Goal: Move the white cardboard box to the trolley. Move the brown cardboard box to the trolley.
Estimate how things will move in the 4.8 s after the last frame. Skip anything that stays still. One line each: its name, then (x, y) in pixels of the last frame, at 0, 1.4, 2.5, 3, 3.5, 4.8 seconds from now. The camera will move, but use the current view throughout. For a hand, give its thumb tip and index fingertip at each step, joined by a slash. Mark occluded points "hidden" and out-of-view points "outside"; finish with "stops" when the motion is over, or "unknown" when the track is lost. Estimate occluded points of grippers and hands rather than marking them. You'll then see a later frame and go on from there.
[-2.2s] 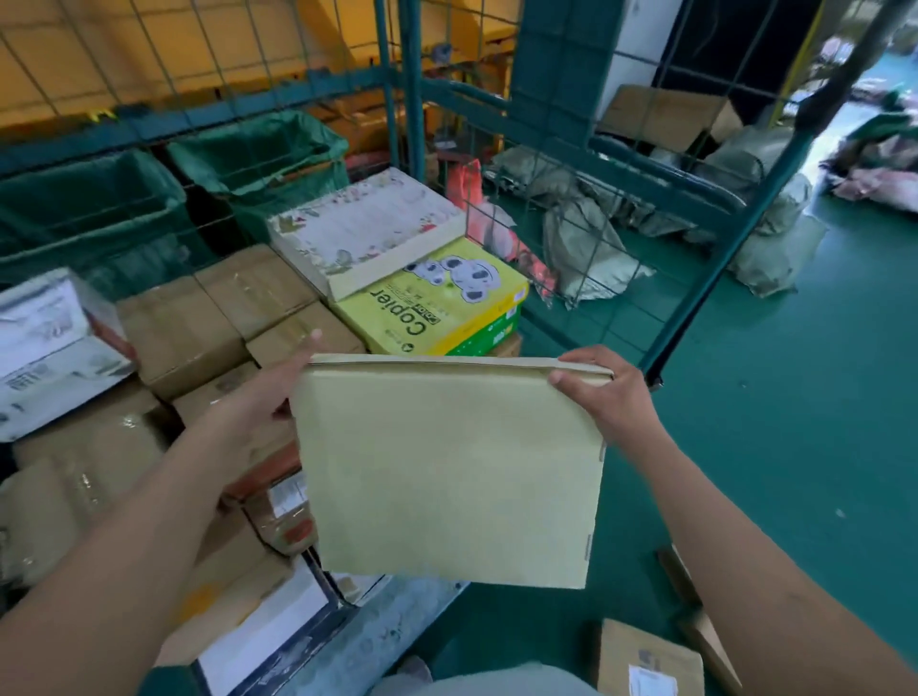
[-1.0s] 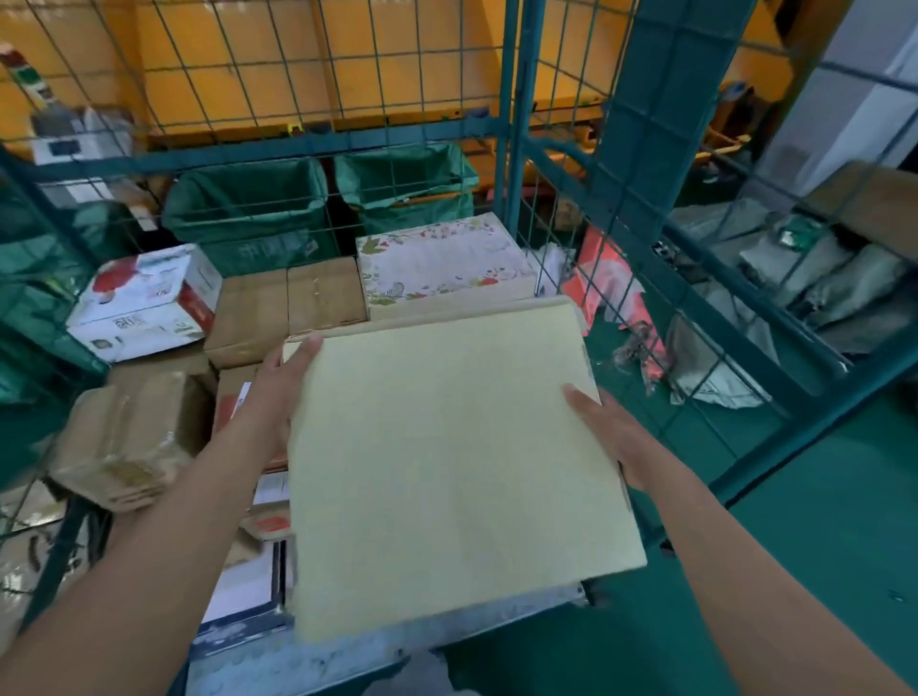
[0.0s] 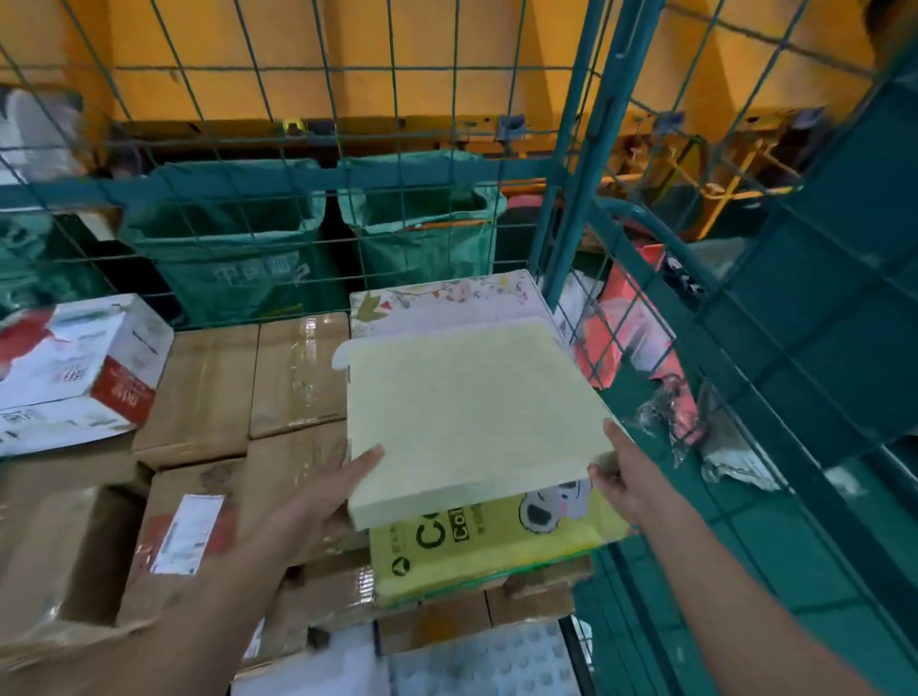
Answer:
flat off-white cardboard box: (470, 416) (488, 302) (443, 533) hidden hidden hidden
left hand: (384, 446)/(371, 455) (429, 386)/(380, 356) outside unknown
right hand: (600, 425)/(602, 454) (531, 371)/(531, 380) outside unknown

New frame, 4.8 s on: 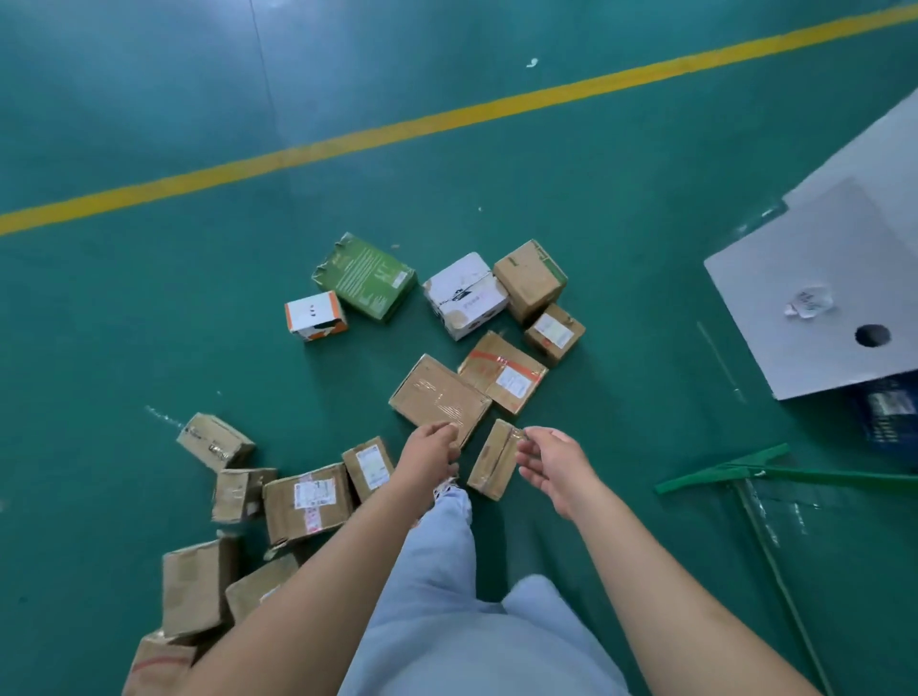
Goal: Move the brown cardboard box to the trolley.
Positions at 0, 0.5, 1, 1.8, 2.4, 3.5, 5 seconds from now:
plain brown cardboard box: (439, 399) (439, 399) (439, 399) (426, 395) (398, 404) (410, 682) outside
left hand: (454, 430)/(456, 429) (413, 374)/(417, 376) (433, 409)/(435, 414) (428, 427)/(421, 440) (351, 415)/(362, 438) outside outside
right hand: (529, 433)/(521, 437) (496, 374)/(492, 380) (486, 397)/(483, 401) (452, 391)/(464, 386) (378, 347)/(414, 356) (404, 660)/(415, 616) outside

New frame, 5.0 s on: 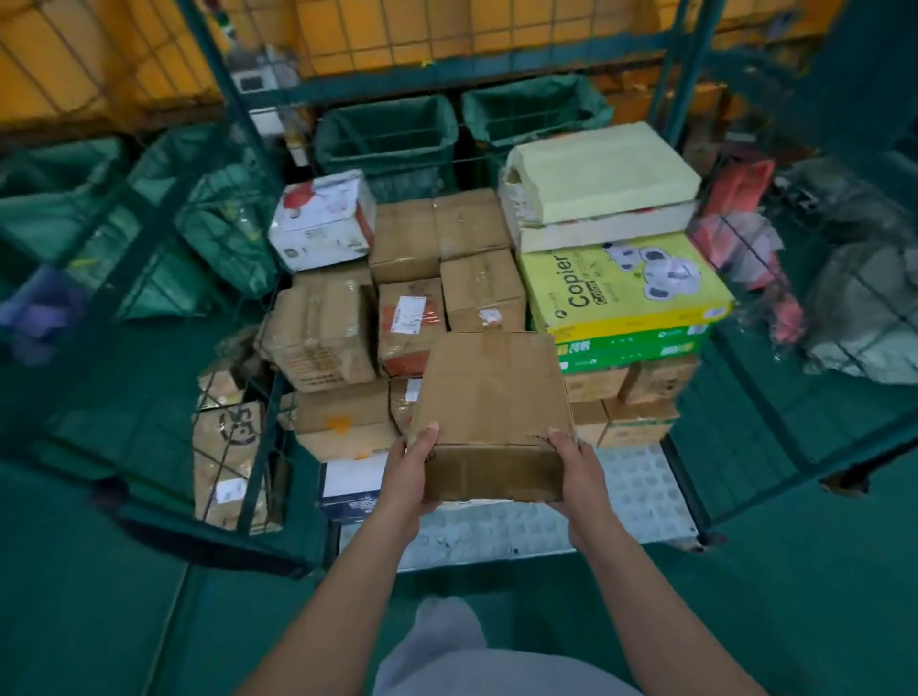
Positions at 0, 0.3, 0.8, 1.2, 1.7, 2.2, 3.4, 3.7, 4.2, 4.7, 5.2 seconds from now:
plain brown cardboard box: (491, 413) (461, 379) (426, 265) (396, 197) (388, 182) (389, 183) hidden hidden hidden hidden hidden
left hand: (434, 423)/(429, 432) (406, 401)/(402, 413) (380, 281)/(378, 301) (364, 204)/(363, 223) (371, 234)/(367, 215) (380, 233)/(375, 211) (595, 531)/(602, 527) outside outside outside outside
right hand: (550, 428)/(555, 436) (516, 381)/(527, 390) (460, 268)/(477, 293) (433, 219)/(437, 238) (412, 214)/(424, 209) (421, 226)/(431, 206) (644, 631)/(653, 635) outside outside outside outside

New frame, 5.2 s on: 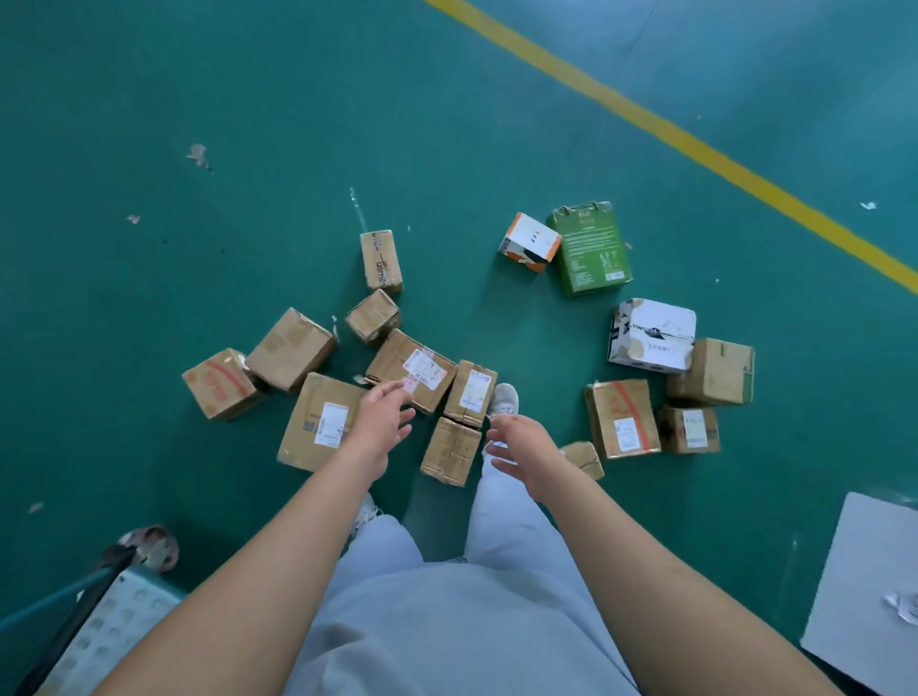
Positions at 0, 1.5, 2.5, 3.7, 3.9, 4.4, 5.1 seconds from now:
brown box with red-and-white tape: (412, 370) (403, 370) (297, 499) outside outside outside outside
left hand: (404, 392)/(407, 384) (423, 396)/(418, 408) (213, 543)/(290, 515) outside outside outside unknown
right hand: (498, 428)/(489, 429) (440, 373)/(445, 367) (285, 446)/(326, 448) outside outside outside unknown

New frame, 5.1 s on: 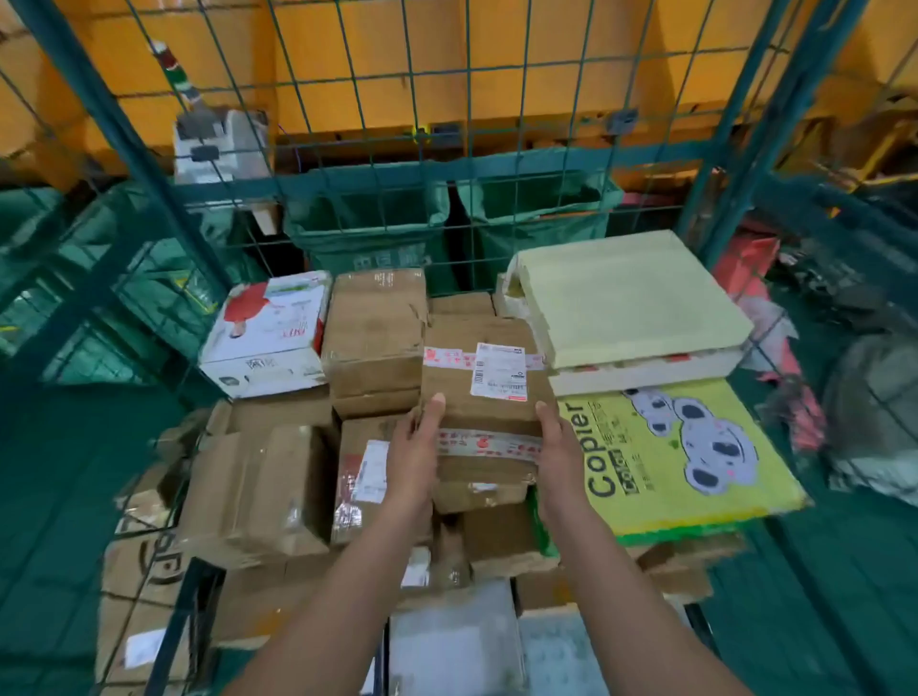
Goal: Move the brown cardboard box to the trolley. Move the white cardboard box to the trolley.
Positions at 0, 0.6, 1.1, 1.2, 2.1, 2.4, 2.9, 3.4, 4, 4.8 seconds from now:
brown box with red-and-white tape: (483, 399) (485, 325) (466, 317) (465, 312) (467, 307) (467, 307) (467, 307) hidden hidden hidden
left hand: (444, 389)/(437, 402) (463, 301)/(447, 316) (437, 323)/(431, 327) (437, 326)/(440, 325) (440, 353)/(409, 359) (379, 459)/(376, 456) outside unknown
right hand: (534, 402)/(526, 412) (541, 309)/(526, 323) (502, 312)/(514, 319) (500, 310)/(508, 319) (482, 350)/(487, 359) (414, 455)/(403, 459) outside outside unknown

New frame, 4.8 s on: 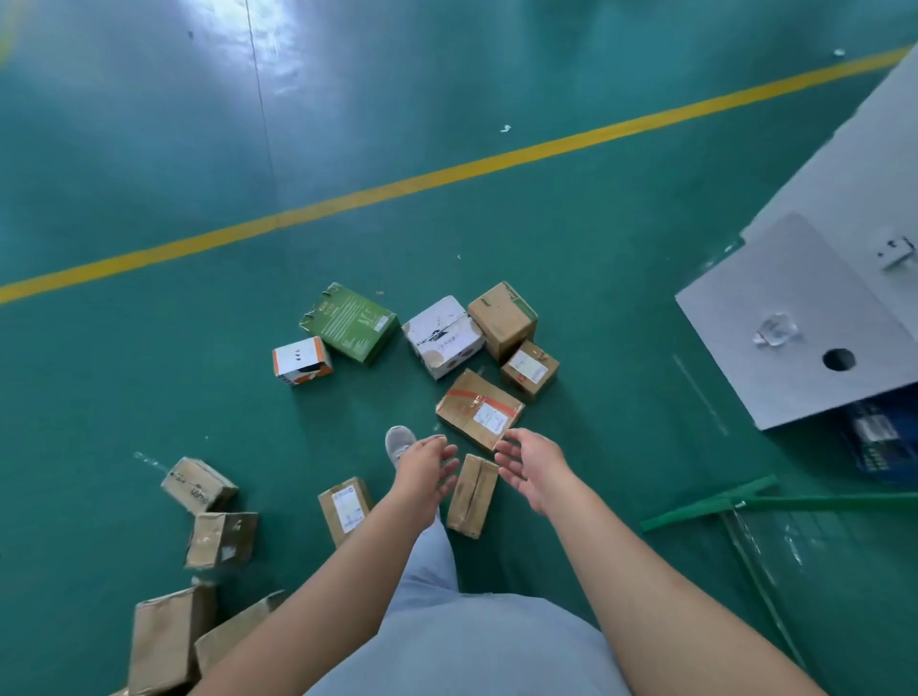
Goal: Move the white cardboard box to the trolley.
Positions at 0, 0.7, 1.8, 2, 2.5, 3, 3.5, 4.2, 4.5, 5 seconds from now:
white milk toast box: (443, 334) (443, 334) (440, 334) (440, 334) (415, 323) (374, 309) (401, 334) (307, 636) outside outside
left hand: (444, 441)/(447, 441) (372, 279)/(377, 284) (437, 354)/(425, 365) (435, 354)/(424, 366) (388, 321)/(389, 334) (324, 292)/(326, 317) (349, 330)/(346, 346) outside outside outside
right hand: (511, 434)/(500, 436) (437, 290)/(436, 299) (470, 339)/(482, 328) (469, 336)/(477, 331) (430, 301)/(445, 303) (392, 278)/(413, 279) (432, 278)/(446, 276) (280, 588)/(297, 542) outside outside

